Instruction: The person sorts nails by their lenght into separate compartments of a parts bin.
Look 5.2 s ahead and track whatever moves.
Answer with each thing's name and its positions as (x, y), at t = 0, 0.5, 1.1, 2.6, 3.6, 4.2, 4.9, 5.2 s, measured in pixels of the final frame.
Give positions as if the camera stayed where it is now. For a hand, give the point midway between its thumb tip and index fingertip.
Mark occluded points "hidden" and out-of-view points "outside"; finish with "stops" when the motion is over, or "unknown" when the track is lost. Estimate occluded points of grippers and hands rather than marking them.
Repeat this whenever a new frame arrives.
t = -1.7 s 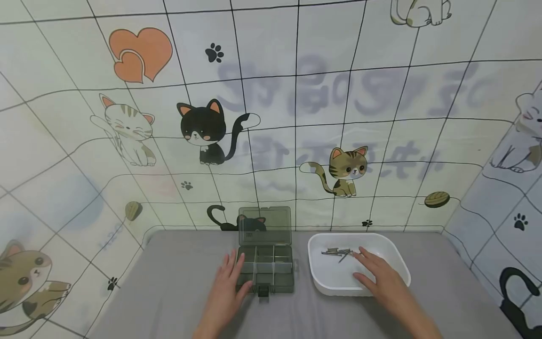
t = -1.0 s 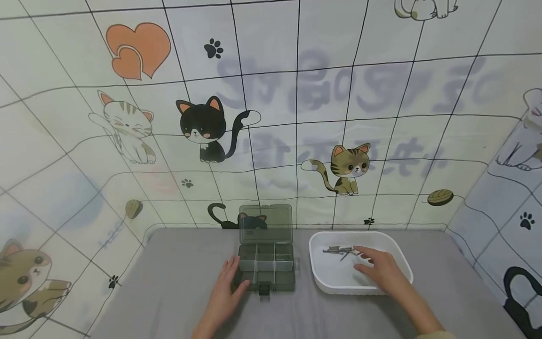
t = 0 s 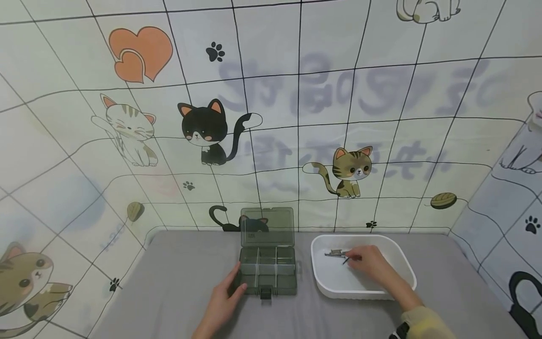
metal nail: hidden hidden (339, 257) (325, 250) (299, 263) (287, 266) (283, 281) (283, 281)
right hand: (351, 261) (344, 259) (343, 262) (336, 257) (307, 266) (296, 270) (298, 269) (304, 267)

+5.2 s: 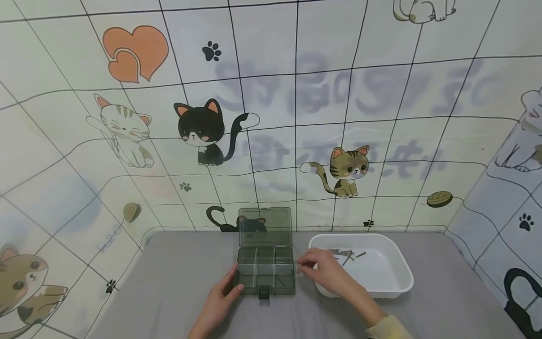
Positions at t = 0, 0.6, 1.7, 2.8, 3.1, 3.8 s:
right hand: (302, 267) (331, 257) (343, 254) (335, 258) stops

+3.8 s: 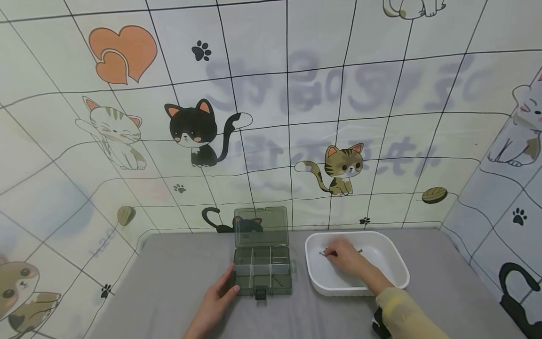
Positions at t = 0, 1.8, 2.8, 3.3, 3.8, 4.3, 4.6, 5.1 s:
metal nail: (324, 252) (319, 249) (295, 255) (279, 259) (278, 272) (281, 279) stops
right hand: (330, 257) (325, 253) (301, 259) (289, 264) (284, 264) (286, 263) (290, 261) (312, 255)

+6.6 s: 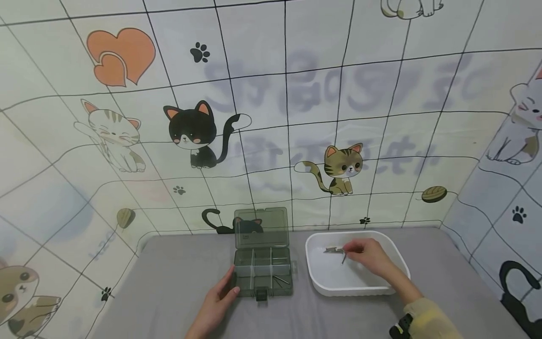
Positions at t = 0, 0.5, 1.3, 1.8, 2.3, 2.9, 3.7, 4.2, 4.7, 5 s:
metal nail: hidden hidden (334, 253) (334, 252) (335, 252) (335, 249) (322, 250) (305, 256) (287, 266) (280, 266)
right hand: (349, 253) (343, 253) (342, 258) (342, 259) (343, 258) (344, 255) (333, 256) (315, 260) (295, 271) (292, 271)

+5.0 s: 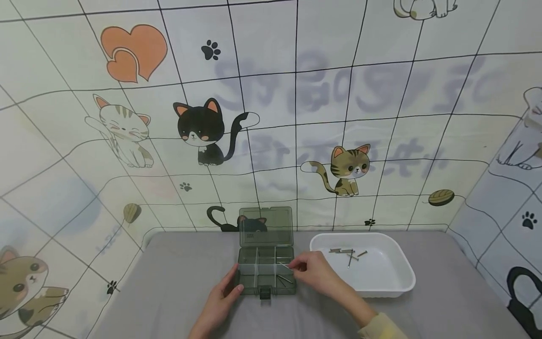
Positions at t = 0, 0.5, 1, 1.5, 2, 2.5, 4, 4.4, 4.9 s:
metal nail: (285, 266) (284, 281) (284, 281) hidden hidden hidden hidden hidden hidden
right hand: (296, 271) (293, 270) (301, 267) (325, 265) (341, 264) (351, 256) (353, 262) stops

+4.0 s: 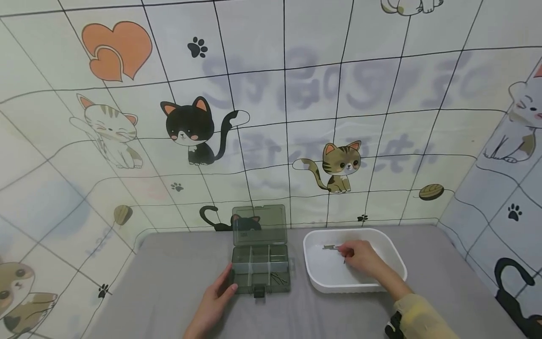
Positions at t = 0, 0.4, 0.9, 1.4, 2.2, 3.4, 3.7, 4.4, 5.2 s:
metal nail: hidden hidden (343, 260) (346, 262) (348, 262) (338, 248) (336, 246) (324, 247) (299, 258)
right hand: (347, 258) (346, 260) (346, 262) (352, 264) (354, 267) (345, 253) (344, 252) (331, 252) (305, 263)

